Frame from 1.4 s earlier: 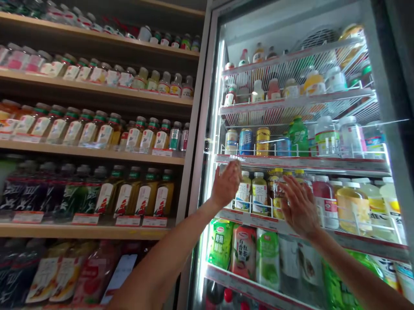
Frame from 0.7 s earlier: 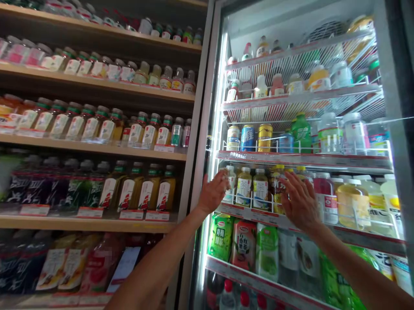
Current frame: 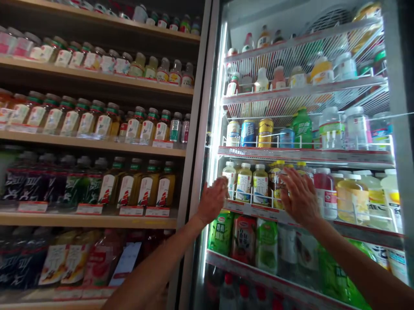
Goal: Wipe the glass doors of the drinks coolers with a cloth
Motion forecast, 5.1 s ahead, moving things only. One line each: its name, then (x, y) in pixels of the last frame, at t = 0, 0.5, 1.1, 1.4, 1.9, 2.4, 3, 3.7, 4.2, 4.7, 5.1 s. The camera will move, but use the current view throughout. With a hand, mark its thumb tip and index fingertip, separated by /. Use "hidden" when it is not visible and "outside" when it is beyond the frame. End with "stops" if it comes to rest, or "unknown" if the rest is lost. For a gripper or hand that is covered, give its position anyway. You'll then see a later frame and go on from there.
small beige wiping cloth: (223, 183) (209, 183) (221, 202) (230, 212) (201, 176) (239, 186) (220, 199) (355, 192) (364, 203) (325, 211) (276, 214)
left hand: (218, 194)/(222, 184) (214, 199)/(216, 189) (214, 209)/(221, 203) (220, 217)/(228, 213) (210, 195)/(214, 185) (241, 203)/(246, 189) (219, 206)/(214, 188) (220, 202)/(213, 185) (222, 203)/(214, 186) (241, 215)/(235, 196) (242, 216)/(235, 197)
right hand: (281, 191)/(279, 175) (280, 190)/(277, 176) (280, 190)/(277, 176) (281, 190)/(278, 176) (281, 191)/(278, 176) (268, 199)/(261, 184) (218, 210)/(212, 201) (320, 189)/(326, 175) (335, 208)/(340, 193) (308, 223)/(307, 209) (265, 230)/(260, 214)

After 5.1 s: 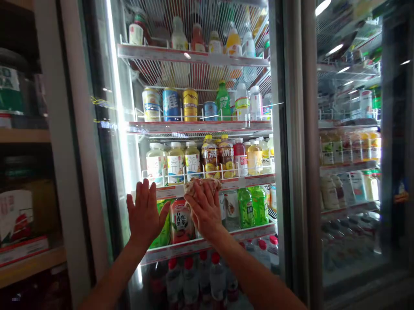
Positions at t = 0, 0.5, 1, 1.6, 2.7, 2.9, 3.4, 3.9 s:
small beige wiping cloth: (202, 188) (208, 194) (229, 197) (197, 213) (198, 224) (262, 215) (265, 230) (265, 240)
left hand: (169, 202)/(153, 184) (170, 203)/(155, 187) (177, 219)/(165, 203) (160, 223)/(142, 208) (158, 250)/(143, 234) (160, 249)/(145, 234) (178, 276)/(171, 258) (173, 287)/(168, 267)
right hand: (194, 206)/(186, 193) (198, 213)/(192, 199) (216, 212)/(216, 198) (187, 234)/(180, 222) (195, 244)/(186, 233) (248, 225)/(249, 212) (253, 242)/(253, 228) (253, 251)/(252, 237)

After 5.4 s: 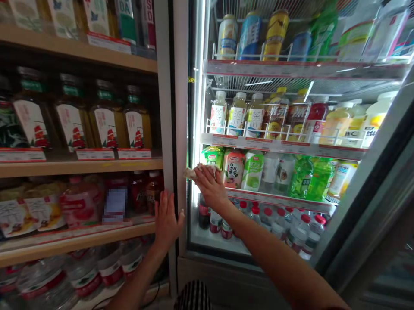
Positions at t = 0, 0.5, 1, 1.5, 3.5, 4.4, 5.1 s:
small beige wiping cloth: (198, 173) (199, 172) (206, 179) (259, 160) (269, 78) (211, 3) outside
left hand: (180, 211)/(173, 194) (187, 195)/(177, 178) (198, 174)/(189, 155) (222, 165)/(219, 145) (208, 136)/(197, 117) (206, 77)/(197, 47) outside
right hand: (200, 195)/(191, 185) (203, 187)/(194, 177) (206, 187)/(198, 179) (253, 173)/(246, 165) (245, 106)/(242, 87) (208, 36)/(197, 16) outside

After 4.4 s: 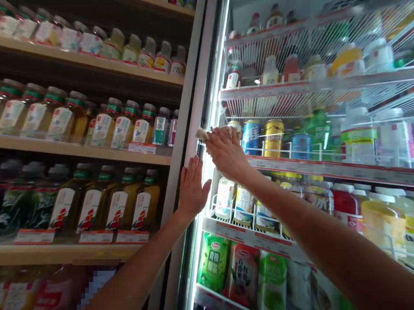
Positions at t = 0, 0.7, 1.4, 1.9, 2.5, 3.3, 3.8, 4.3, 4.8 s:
small beige wiping cloth: (215, 133) (222, 43) (283, 70) (341, 52) outside (267, 36) (219, 42) (215, 41) outside
left hand: (209, 180)/(202, 160) (201, 80)/(195, 58) (252, 75)/(247, 58) (252, 80)/(249, 51) (239, 58)/(230, 42) (238, 60)/(228, 47) (212, 41)/(206, 32) (209, 20)/(205, 11) (240, 37)/(235, 27)
right hand: (212, 152)/(204, 140) (218, 63)/(211, 53) (285, 80)/(275, 72) (344, 66)/(334, 58) (402, 9)/outside (277, 49)/(269, 35) (226, 51)/(216, 43) (221, 50)/(212, 45) outside

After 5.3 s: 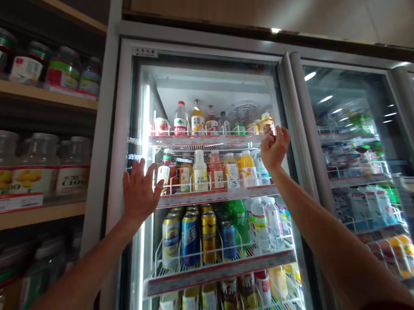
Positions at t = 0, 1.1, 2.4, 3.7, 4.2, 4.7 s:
small beige wiping cloth: (272, 134) (237, 133) (203, 159) (285, 185) (247, 172) (248, 193)
left hand: (163, 182)/(155, 164) (147, 178)/(138, 160) (160, 186)/(145, 168) (190, 212)/(182, 191) (153, 227)/(139, 206) (145, 254)/(136, 230)
right hand: (264, 142)/(267, 128) (223, 145)/(227, 131) (197, 178)/(195, 162) (268, 189)/(275, 175) (233, 186)/(239, 170) (231, 204)/(236, 187)

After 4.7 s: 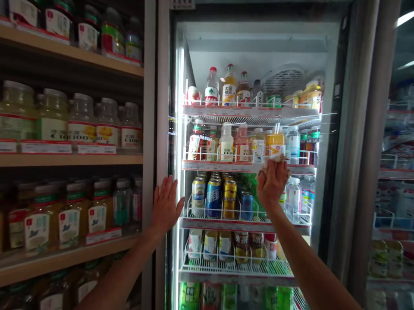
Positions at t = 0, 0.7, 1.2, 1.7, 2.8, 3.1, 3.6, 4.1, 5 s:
small beige wiping cloth: (275, 164) (246, 191) (213, 201) (202, 203) (244, 179) (261, 183) (296, 179) (332, 186) (263, 173)
left hand: (184, 197)/(178, 179) (218, 197)/(214, 180) (205, 206)/(198, 189) (176, 224)/(172, 206) (207, 216)/(207, 197) (226, 216)/(227, 197) (243, 218)/(244, 199) (254, 218)/(255, 199) (217, 217)/(216, 199)
right hand: (255, 173)/(264, 158) (240, 204)/(236, 190) (215, 215)/(208, 202) (201, 217)/(191, 207) (238, 197)/(234, 184) (254, 198)/(251, 184) (285, 196)/(287, 182) (317, 199)/(326, 185) (254, 191)/(253, 176)

